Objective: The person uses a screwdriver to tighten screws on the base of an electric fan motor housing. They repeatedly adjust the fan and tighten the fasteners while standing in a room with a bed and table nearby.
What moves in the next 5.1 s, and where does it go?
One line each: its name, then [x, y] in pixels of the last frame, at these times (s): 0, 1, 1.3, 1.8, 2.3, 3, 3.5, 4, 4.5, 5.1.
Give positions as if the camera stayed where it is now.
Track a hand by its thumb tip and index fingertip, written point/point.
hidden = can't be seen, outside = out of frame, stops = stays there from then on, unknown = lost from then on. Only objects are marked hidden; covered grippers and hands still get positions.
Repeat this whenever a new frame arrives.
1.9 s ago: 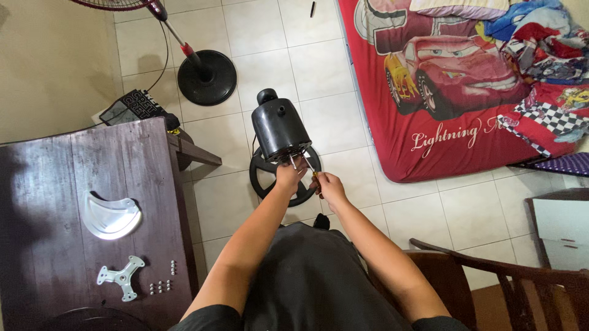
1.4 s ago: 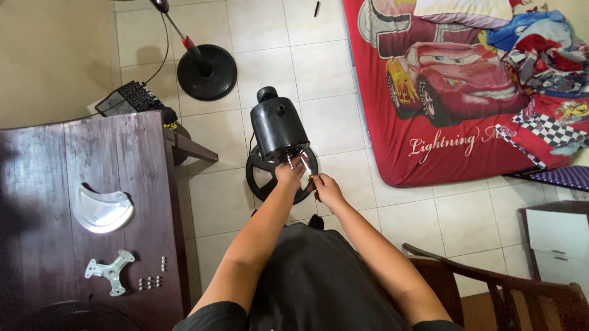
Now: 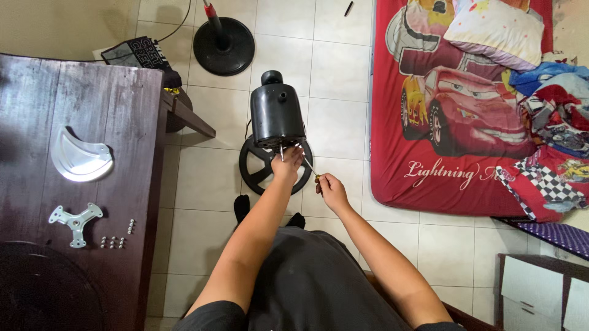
right hand: [321, 177]/[316, 184] [321, 176]/[316, 182] [320, 173]/[318, 175] [316, 174]/[318, 173] [312, 173]/[312, 174] [311, 172]/[311, 173] [310, 172]/[308, 174] [309, 175]/[310, 176] [310, 178]/[310, 179] [316, 178]/[316, 178]

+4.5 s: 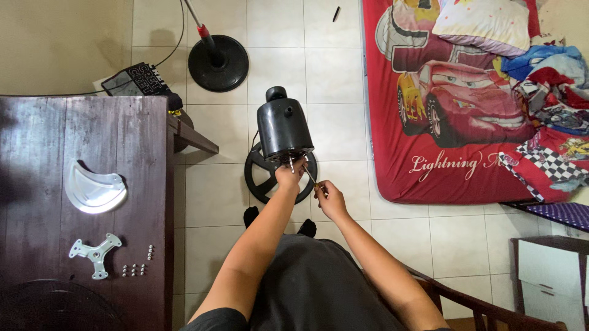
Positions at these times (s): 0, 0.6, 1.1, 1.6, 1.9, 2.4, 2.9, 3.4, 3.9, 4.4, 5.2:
yellow-handled screwdriver: [315, 183] [319, 179] [322, 184] [325, 181] [334, 176] [325, 154] [323, 151] [327, 159] [319, 193] [321, 201] [310, 200]
black stand fan without blades: [284, 129] [284, 130] [282, 129] [282, 128] [282, 128] [291, 118] [292, 115] [292, 128] [284, 130] stops
left hand: [304, 160]/[301, 158] [300, 161]/[298, 161] [298, 160]/[296, 159] [277, 179]/[277, 183] [246, 165]/[253, 172] [281, 150]/[263, 153] [280, 142]/[263, 152] [264, 161]/[264, 164] [272, 186]/[277, 187] [302, 181]/[301, 183] [297, 173]/[301, 175]
right hand: [316, 187]/[316, 189] [322, 186]/[322, 187] [324, 190]/[324, 190] [320, 188]/[326, 187] [322, 176]/[320, 181] [310, 156]/[309, 152] [309, 151]/[309, 149] [314, 160]/[313, 162] [312, 201]/[315, 205] [314, 205]/[316, 208] [307, 211]/[309, 195]

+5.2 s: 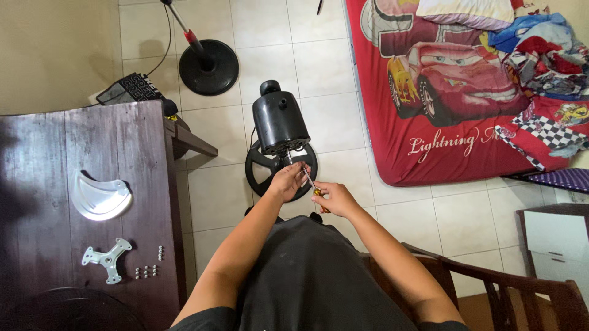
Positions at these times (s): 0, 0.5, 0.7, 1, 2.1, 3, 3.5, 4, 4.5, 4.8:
yellow-handled screwdriver: [315, 188] [313, 185] [313, 183] [311, 179] [311, 177] [312, 174] [315, 174] [313, 171] [314, 173] [309, 175]
left hand: [298, 164]/[303, 165] [300, 162]/[303, 165] [300, 161]/[303, 161] [300, 158]/[302, 158] [298, 155]/[300, 154] [301, 156]/[297, 154] [285, 163]/[290, 160] [294, 154]/[297, 162] stops
right hand: [313, 199]/[313, 183] [311, 193]/[308, 180] [310, 188]/[309, 177] [307, 186]/[308, 174] [307, 179]/[312, 178] [315, 178]/[312, 181] stops

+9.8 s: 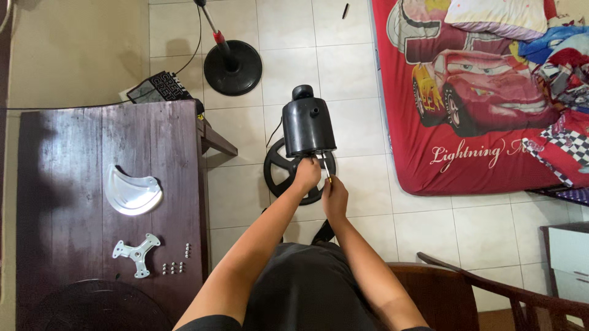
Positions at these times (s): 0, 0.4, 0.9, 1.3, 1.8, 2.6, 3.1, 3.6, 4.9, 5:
yellow-handled screwdriver: [328, 177] [327, 172] [326, 170] [329, 173] [326, 174] [315, 174] [329, 177] [329, 177] [324, 172] [324, 173]
right hand: [327, 180]/[328, 176] [325, 175]/[321, 176] [328, 171]/[323, 179] [325, 172]/[327, 173] [329, 171]/[324, 178] [314, 174]/[314, 172] [327, 184]/[329, 173] [327, 181]/[329, 170] [324, 175]/[319, 177] [324, 174]/[319, 176]

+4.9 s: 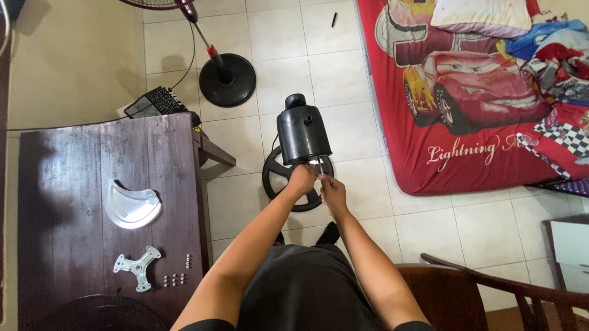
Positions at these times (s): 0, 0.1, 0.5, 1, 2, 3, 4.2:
yellow-handled screwdriver: [323, 176] [322, 177] [324, 182] [306, 193] [297, 185] [302, 183] [309, 180]
black stand fan without blades: [303, 134] [302, 134] [303, 135] [306, 132] [301, 130] [297, 130] [292, 128]
left hand: [312, 163]/[316, 176] [312, 164]/[316, 176] [312, 165]/[316, 174] [284, 173]/[269, 141] [281, 166]/[283, 105] [281, 165]/[273, 104] [281, 164]/[275, 101]
right hand: [323, 178]/[318, 180] [323, 177]/[317, 180] [324, 183]/[319, 187] [301, 195]/[302, 183] [292, 188]/[295, 175] [301, 185]/[303, 180] [307, 182]/[310, 171]

